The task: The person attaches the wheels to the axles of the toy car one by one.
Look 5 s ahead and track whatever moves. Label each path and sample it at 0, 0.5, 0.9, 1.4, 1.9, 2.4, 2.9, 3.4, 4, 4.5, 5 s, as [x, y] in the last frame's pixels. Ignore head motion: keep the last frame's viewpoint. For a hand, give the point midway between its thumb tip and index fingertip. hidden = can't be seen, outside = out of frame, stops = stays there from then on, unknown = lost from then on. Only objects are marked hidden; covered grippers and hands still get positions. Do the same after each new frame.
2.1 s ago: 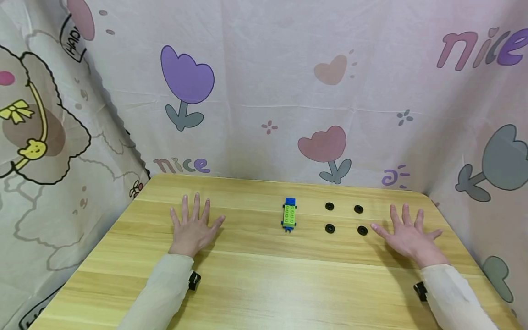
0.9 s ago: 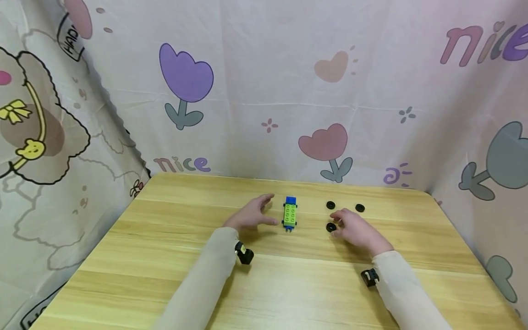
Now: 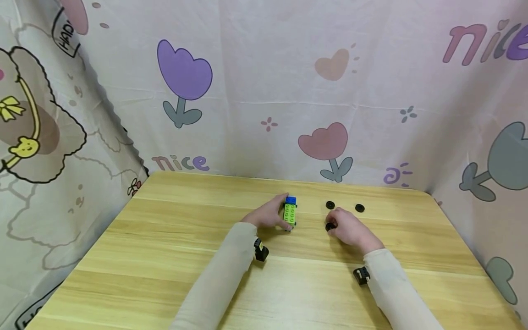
black toy wheel: [330, 226] [327, 224] [322, 217] [315, 215] [308, 217] [303, 219] [302, 220] [303, 220] [302, 222] stops
right hand: [324, 230] [320, 227] [316, 220] [309, 218] [301, 219] [296, 222] [295, 224] [296, 224] [299, 221] [299, 225] [298, 225]

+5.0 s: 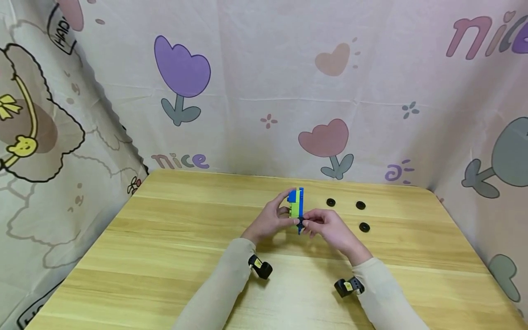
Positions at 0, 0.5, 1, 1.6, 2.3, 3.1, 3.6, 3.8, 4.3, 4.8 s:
black toy wheel: [364, 227] [364, 227] [364, 227] [364, 227] [364, 227] [360, 225] [344, 218] [338, 216] [329, 213] [317, 208]
right hand: [298, 223] [299, 225] [300, 223] [344, 217] [359, 229] [357, 229] [341, 221] [335, 218] [325, 215] [312, 211]

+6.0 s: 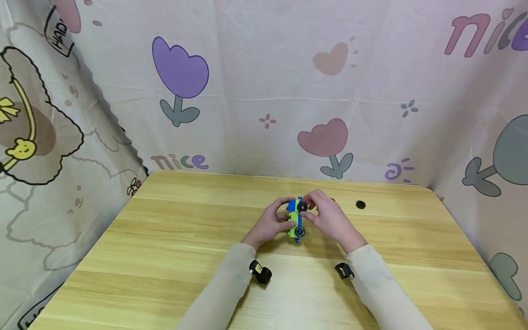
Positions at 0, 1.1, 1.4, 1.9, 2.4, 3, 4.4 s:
green and blue toy car: [295, 218] [293, 219] [293, 219] [293, 218] [293, 216] [294, 217] [292, 204]
black toy wheel: [299, 232] [296, 233] [295, 232] [294, 231] [296, 231] [297, 232] [300, 216]
black toy wheel: [302, 206] [299, 205] [299, 206] [298, 205] [298, 203] [300, 205] [295, 191]
left hand: [291, 212] [292, 204] [291, 204] [291, 203] [291, 202] [293, 202] [286, 196]

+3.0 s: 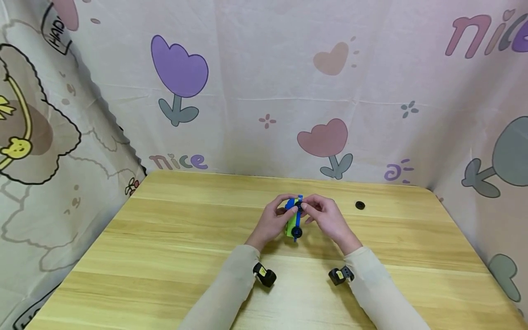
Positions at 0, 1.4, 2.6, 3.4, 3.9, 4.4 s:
green and blue toy car: [294, 218] [292, 205] [295, 204] [296, 211] [296, 209] [296, 213]
black toy wheel: [297, 233] [299, 217] [307, 207] [305, 205] hidden hidden
black toy wheel: [299, 205] [295, 191] [295, 189] [292, 197] [297, 211] [302, 224]
left hand: [293, 203] [285, 197] [282, 199] [287, 209] stops
right hand: [296, 205] [294, 218] [302, 208] [304, 205] [306, 202] [299, 206]

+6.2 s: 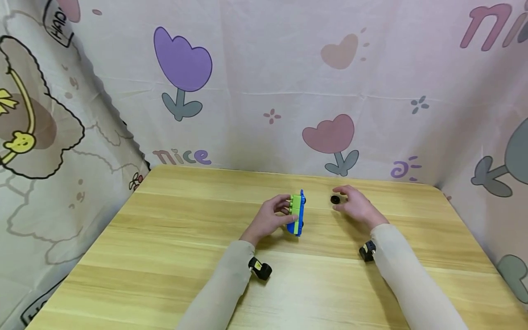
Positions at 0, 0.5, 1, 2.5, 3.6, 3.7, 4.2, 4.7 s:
black toy wheel: [335, 199] [335, 199] [336, 201] [329, 197] [319, 204] [318, 205] [313, 203] [307, 203]
right hand: [330, 199] [329, 202] [331, 203] [323, 200] [313, 207] [312, 208] [307, 206] [301, 207]

